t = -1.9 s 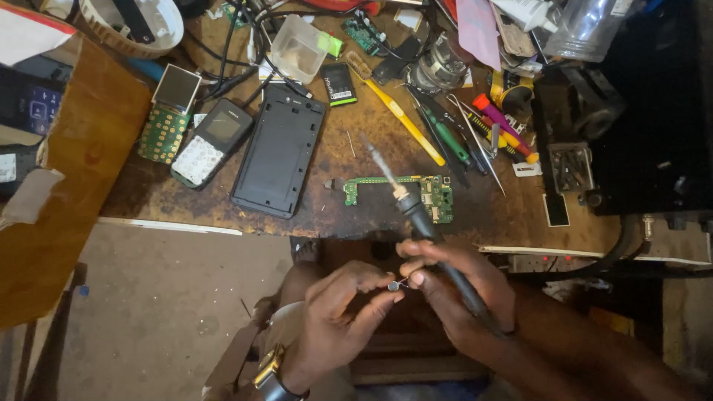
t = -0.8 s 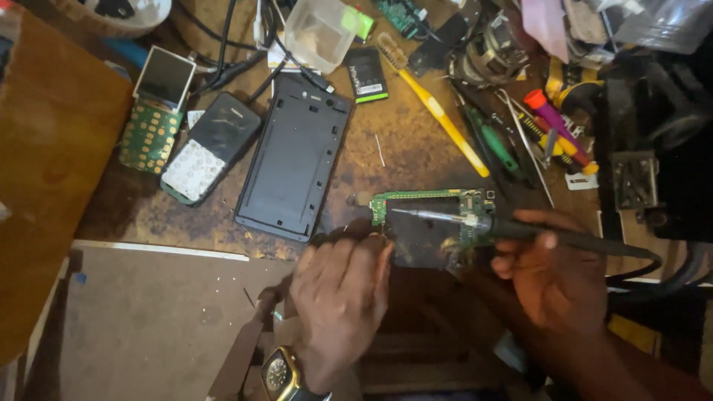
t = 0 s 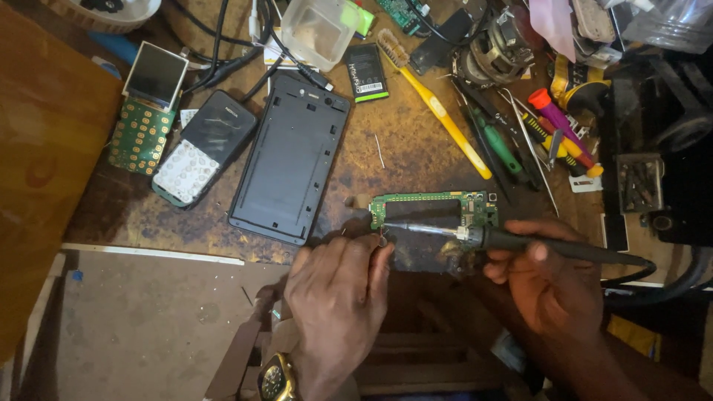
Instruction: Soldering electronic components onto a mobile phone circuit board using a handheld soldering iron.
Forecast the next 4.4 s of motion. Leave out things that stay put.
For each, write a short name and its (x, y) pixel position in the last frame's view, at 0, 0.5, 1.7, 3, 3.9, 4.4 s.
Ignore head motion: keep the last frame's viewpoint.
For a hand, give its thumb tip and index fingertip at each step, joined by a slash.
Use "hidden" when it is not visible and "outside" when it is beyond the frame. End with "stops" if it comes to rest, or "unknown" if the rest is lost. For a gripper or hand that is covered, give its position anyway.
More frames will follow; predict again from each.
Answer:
right hand: (537, 250)/(515, 226) (534, 250)/(513, 229) (528, 260)/(513, 238) (526, 269)/(513, 247) stops

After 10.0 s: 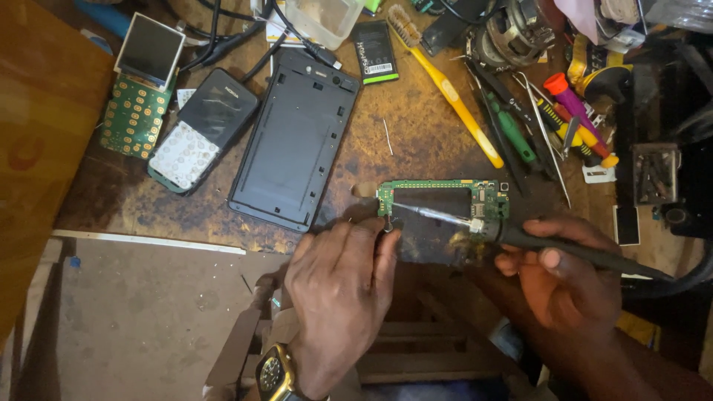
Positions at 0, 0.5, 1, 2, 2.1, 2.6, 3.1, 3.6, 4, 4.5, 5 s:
black-handled soldering iron: (517, 236) (511, 212) (503, 212) (498, 217) (498, 217) (503, 214) (498, 217) (495, 215) stops
right hand: (547, 254)/(534, 229) (525, 232)/(522, 203) (517, 234)/(514, 202) (501, 240)/(508, 216) (502, 239)/(507, 217) (511, 238)/(514, 209) (507, 242)/(510, 210) (501, 238)/(506, 212) (505, 238)/(505, 208) (498, 233)/(497, 206) (498, 231)/(500, 201)

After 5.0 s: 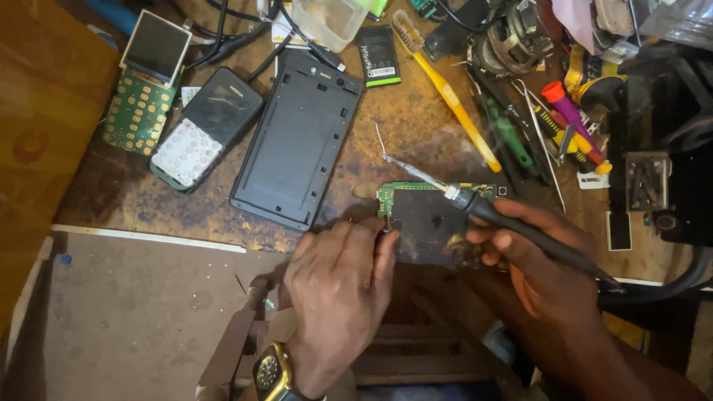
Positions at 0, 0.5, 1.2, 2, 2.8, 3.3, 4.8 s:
black-handled soldering iron: (490, 214) (497, 215) (495, 216) (517, 245) (510, 242) (514, 242) (513, 247)
small round component with wire leads: (388, 227) (388, 227) (388, 227) (386, 227) (386, 227) (387, 227) (388, 243)
left hand: (398, 231)/(381, 230) (396, 229)/(381, 229) (396, 229)/(381, 229) (396, 230)/(380, 232) (395, 230)/(380, 227) (396, 229)/(379, 228) (393, 245)/(382, 237)
right hand: (495, 235)/(497, 205) (513, 236)/(506, 205) (510, 239)/(507, 206) (543, 254)/(528, 234) (535, 249)/(519, 231) (541, 250)/(524, 232) (543, 257)/(524, 236)

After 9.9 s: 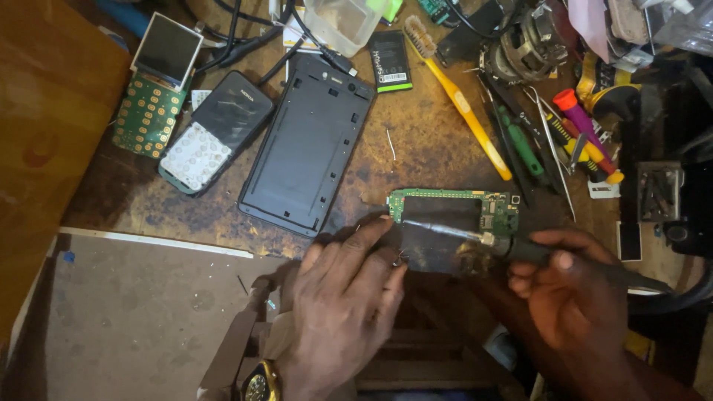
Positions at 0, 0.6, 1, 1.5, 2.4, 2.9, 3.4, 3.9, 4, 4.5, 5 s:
black-handled soldering iron: (529, 252) (542, 245) (530, 256) (525, 262) (518, 261) stops
small round component with wire leads: (398, 262) (398, 247) (401, 234) stops
left hand: (402, 262)/(395, 252) (405, 249)/(395, 243) (407, 235)/(396, 236) (409, 232)/(396, 230) stops
right hand: (562, 258)/(540, 239) (575, 263)/(565, 238) (554, 271)/(543, 249) (553, 274)/(540, 251) (544, 270)/(533, 252) (547, 266)/(534, 250) (553, 264)/(536, 249) (551, 264)/(535, 249) (552, 264)/(537, 248) (549, 264)/(534, 248) (544, 266)/(531, 250)

